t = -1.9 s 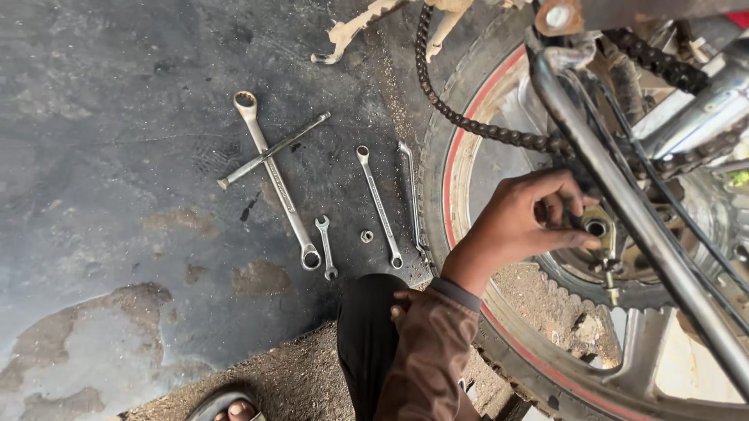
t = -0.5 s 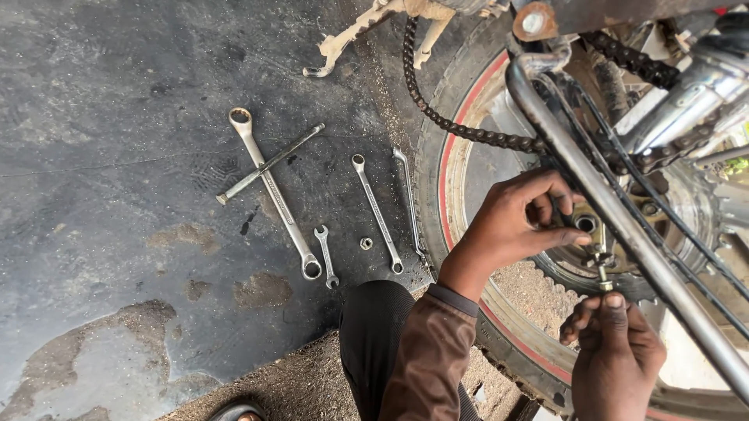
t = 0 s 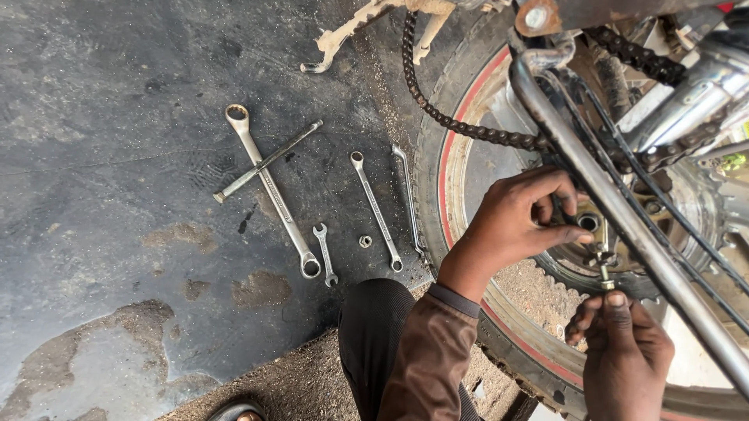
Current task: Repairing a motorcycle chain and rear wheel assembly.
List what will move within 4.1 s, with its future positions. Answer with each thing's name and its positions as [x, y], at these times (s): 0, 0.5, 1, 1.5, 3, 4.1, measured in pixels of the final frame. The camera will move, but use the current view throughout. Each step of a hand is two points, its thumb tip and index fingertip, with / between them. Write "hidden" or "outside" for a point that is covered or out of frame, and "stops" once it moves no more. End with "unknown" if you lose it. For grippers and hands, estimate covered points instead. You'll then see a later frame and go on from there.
chain adjuster with threaded bolt: [604, 263] [608, 262] [598, 260] [566, 247] [561, 225] [561, 225]
small oval metal washer plate: hidden hidden hidden hidden [366, 198] [328, 198]
left hand: [591, 239]/[567, 211] [597, 235]/[578, 204] [588, 234]/[579, 196] [579, 203]/[576, 182] [390, 201]/[384, 185] [553, 207]/[572, 163]
right hand: [617, 299]/[591, 306] [622, 298]/[595, 307] [610, 295]/[585, 302] [569, 276]/[539, 271] [451, 294]/[440, 295] [435, 316]/[439, 299]

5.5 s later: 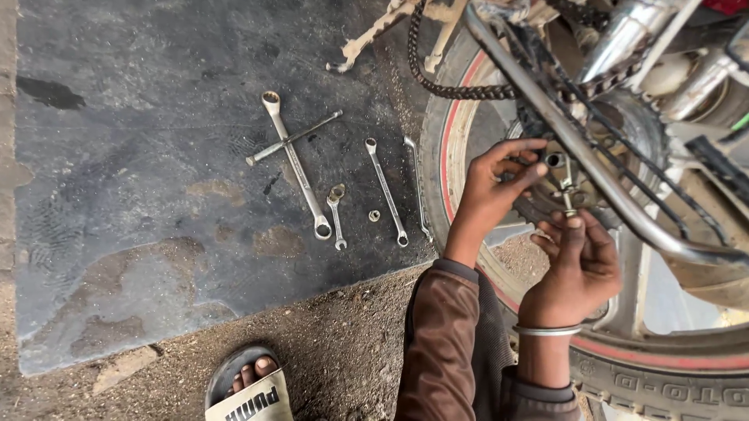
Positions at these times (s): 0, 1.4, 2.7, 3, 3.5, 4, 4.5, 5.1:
chain adjuster with threaded bolt: [566, 194] [566, 181] [554, 185] [562, 171] stops
left hand: [545, 171]/[542, 142] [546, 137]/[544, 127] [536, 172]/[547, 127] [534, 171]/[541, 127] [527, 169]/[529, 130] [530, 168]/[525, 121] [525, 171]/[530, 124] [527, 172]/[534, 124]
right hand: [577, 220]/[577, 211] [574, 215]/[590, 204] [558, 219]/[585, 209] [563, 225]/[592, 208] [537, 229]/[568, 214] [519, 230]/[532, 221] [513, 230]/[568, 204] [515, 230]/[567, 205]

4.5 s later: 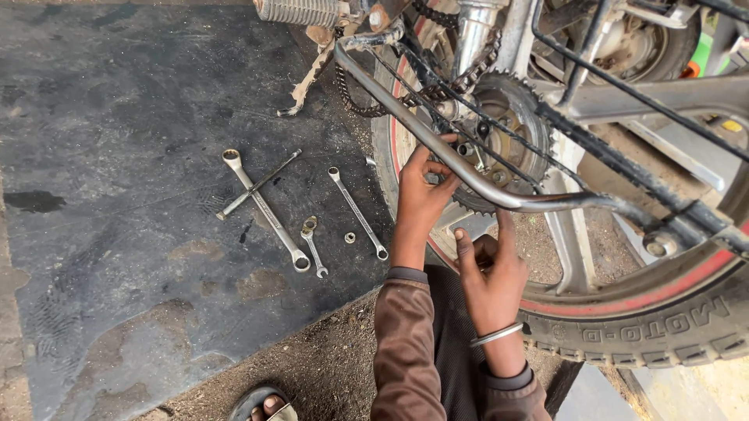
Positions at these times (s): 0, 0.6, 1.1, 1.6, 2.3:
chain adjuster with threaded bolt: [481, 171] [481, 171] [481, 171] [481, 171] [474, 186]
left hand: [464, 178]/[454, 136] [465, 178]/[457, 135] [448, 163]/[453, 136] [450, 164]/[459, 139] [445, 170]/[453, 143]
right hand: [456, 235]/[502, 201] [458, 234]/[501, 202] [470, 234]/[510, 209] [483, 218]/[499, 207] [488, 216]/[490, 207]

